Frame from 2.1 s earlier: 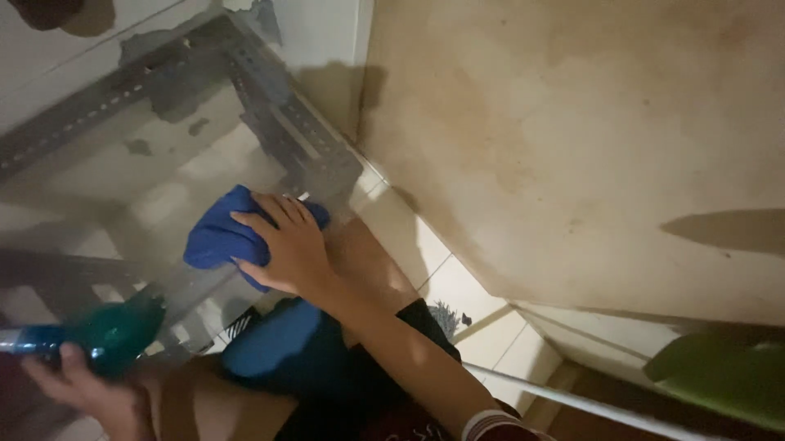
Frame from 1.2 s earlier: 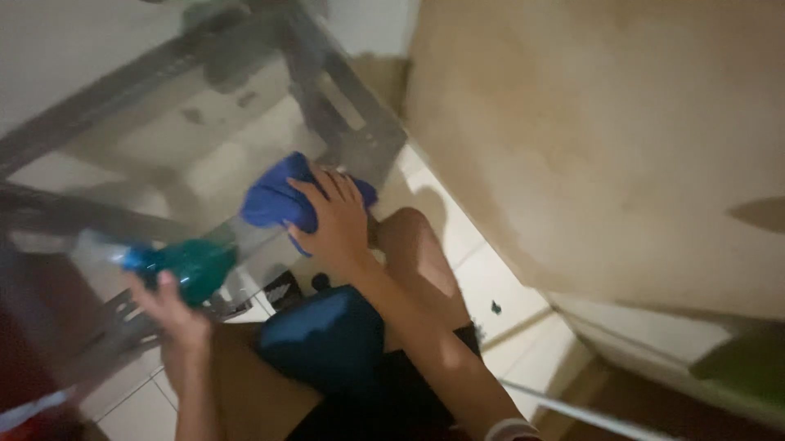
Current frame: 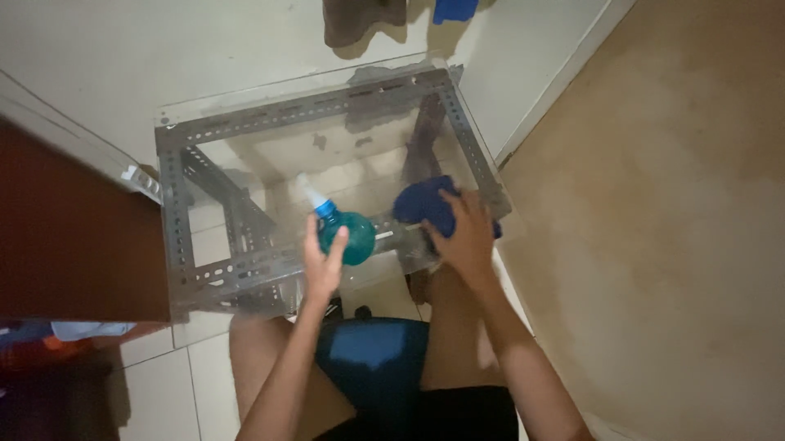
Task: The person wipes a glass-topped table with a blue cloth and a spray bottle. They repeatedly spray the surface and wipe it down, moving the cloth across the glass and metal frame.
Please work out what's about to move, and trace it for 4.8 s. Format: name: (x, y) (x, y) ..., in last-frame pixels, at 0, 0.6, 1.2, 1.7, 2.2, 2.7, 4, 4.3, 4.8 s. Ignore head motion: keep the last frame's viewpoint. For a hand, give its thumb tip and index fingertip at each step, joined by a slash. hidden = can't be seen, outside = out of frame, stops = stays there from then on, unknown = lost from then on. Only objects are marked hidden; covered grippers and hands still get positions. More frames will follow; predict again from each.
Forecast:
blue cleaning cloth: (434, 205) (406, 220) (468, 199) (472, 179) (472, 131) (368, 195) (448, 198) stops
teal spray bottle: (342, 232) (343, 233) (350, 229) (348, 238) (346, 229) (263, 360) (349, 308) (295, 302) (270, 313)
left hand: (347, 228)/(315, 215) (342, 227)/(318, 219) (348, 224)/(323, 216) (346, 241)/(323, 225) (344, 227)/(309, 207) (240, 336)/(215, 331) (331, 239)/(356, 281) (257, 248)/(255, 242) (220, 262)/(239, 264)
right hand: (422, 222)/(441, 189) (396, 239)/(409, 207) (457, 212)/(476, 185) (460, 188)/(480, 166) (461, 144)/(481, 121) (360, 212)/(369, 181) (437, 215)/(453, 186) stops

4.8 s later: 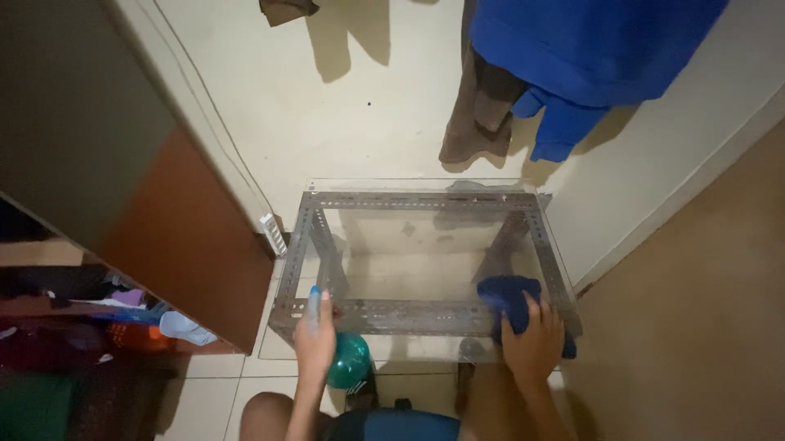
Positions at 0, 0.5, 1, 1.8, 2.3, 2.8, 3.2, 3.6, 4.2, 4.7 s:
blue cleaning cloth: (516, 304) (510, 307) (515, 208) (427, 310) (507, 276) (451, 189) (380, 278) (381, 309) (387, 209) (384, 203)
teal spray bottle: (341, 352) (339, 312) (337, 296) (334, 292) (333, 292) (334, 300) (326, 295) stops
left hand: (323, 295)/(331, 303) (332, 282)/(336, 294) (355, 308)/(308, 273) (351, 301)/(318, 271) (352, 298)/(321, 277) (352, 302)/(319, 285) (341, 298)/(315, 284) (336, 296)/(299, 286) (342, 308)/(308, 292) (340, 301)/(309, 288)
right hand: (505, 313)/(526, 291) (499, 318)/(518, 295) (503, 212)/(527, 204) (425, 330)/(424, 300) (506, 288)/(515, 261) (440, 195)/(456, 180) (377, 297)/(377, 270) (372, 339)/(377, 291) (382, 217)/(386, 195) (379, 211)/(384, 191)

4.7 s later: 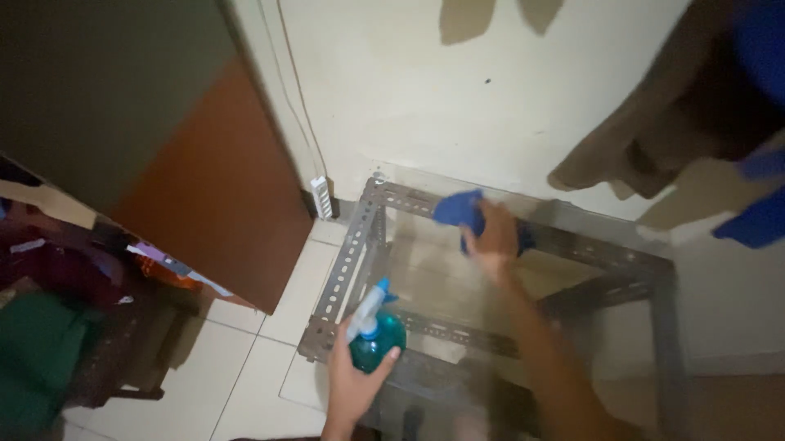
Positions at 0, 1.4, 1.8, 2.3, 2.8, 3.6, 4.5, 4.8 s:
blue cleaning cloth: (471, 217) (600, 285) (501, 202) (394, 327) (390, 349) (376, 176) (354, 322) (369, 332)
teal spray bottle: (375, 336) (350, 327) (333, 337) (333, 328) (325, 334) (345, 336) (242, 432) (226, 436)
left hand: (396, 350)/(361, 315) (366, 341)/(330, 313) (342, 350)/(314, 331) (333, 332)/(326, 315) (326, 337)/(321, 312) (349, 348)/(316, 334) (253, 435)/(231, 407) (233, 432)/(211, 421)
right hand: (463, 225)/(475, 201) (574, 306)/(599, 276) (489, 224)/(497, 195) (384, 364)/(381, 327) (373, 384)/(379, 333) (363, 189)/(369, 165) (354, 346)/(347, 313) (358, 355)/(356, 320)

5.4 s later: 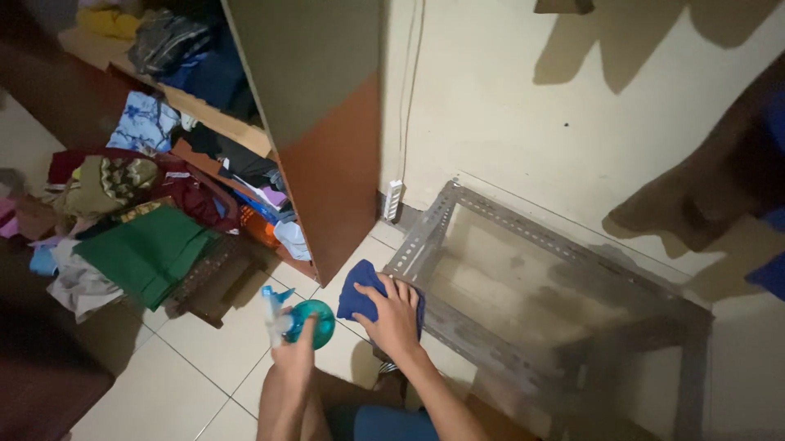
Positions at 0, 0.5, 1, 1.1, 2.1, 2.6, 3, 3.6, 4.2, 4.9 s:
blue cleaning cloth: (370, 294) (497, 357) (636, 424) (593, 398) outside (520, 355) (426, 279) (430, 270) (428, 319) (462, 190)
teal spray bottle: (304, 322) (401, 324) (433, 332) (424, 332) (470, 350) (401, 322) (350, 315) (347, 317) (355, 329) (347, 263)
left hand: (310, 316)/(290, 310) (403, 309)/(397, 300) (441, 314)/(431, 317) (424, 309)/(417, 324) (479, 335)/(467, 343) (400, 302)/(403, 295) (348, 298)/(354, 294) (347, 296)/(352, 297) (355, 307)/(359, 308) (347, 250)/(339, 244)
right hand: (355, 315)/(356, 287) (479, 378)/(490, 345) (612, 433)/(640, 414) (569, 410)/(593, 389) outside (495, 371)/(517, 343) (406, 298)/(417, 267) (414, 283)/(423, 259) (409, 339)/(417, 309) (445, 199)/(460, 185)

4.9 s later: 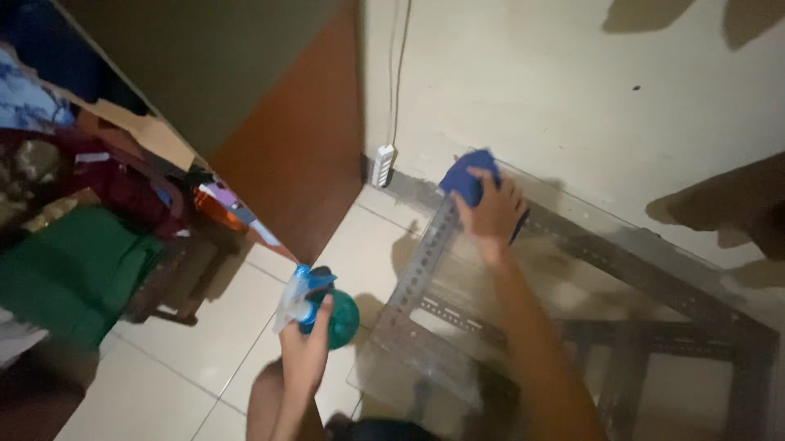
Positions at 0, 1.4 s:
blue cleaning cloth: (475, 181) (440, 258)
teal spray bottle: (326, 315) (334, 329)
right hand: (453, 194)/(472, 173) (418, 278)/(431, 250)

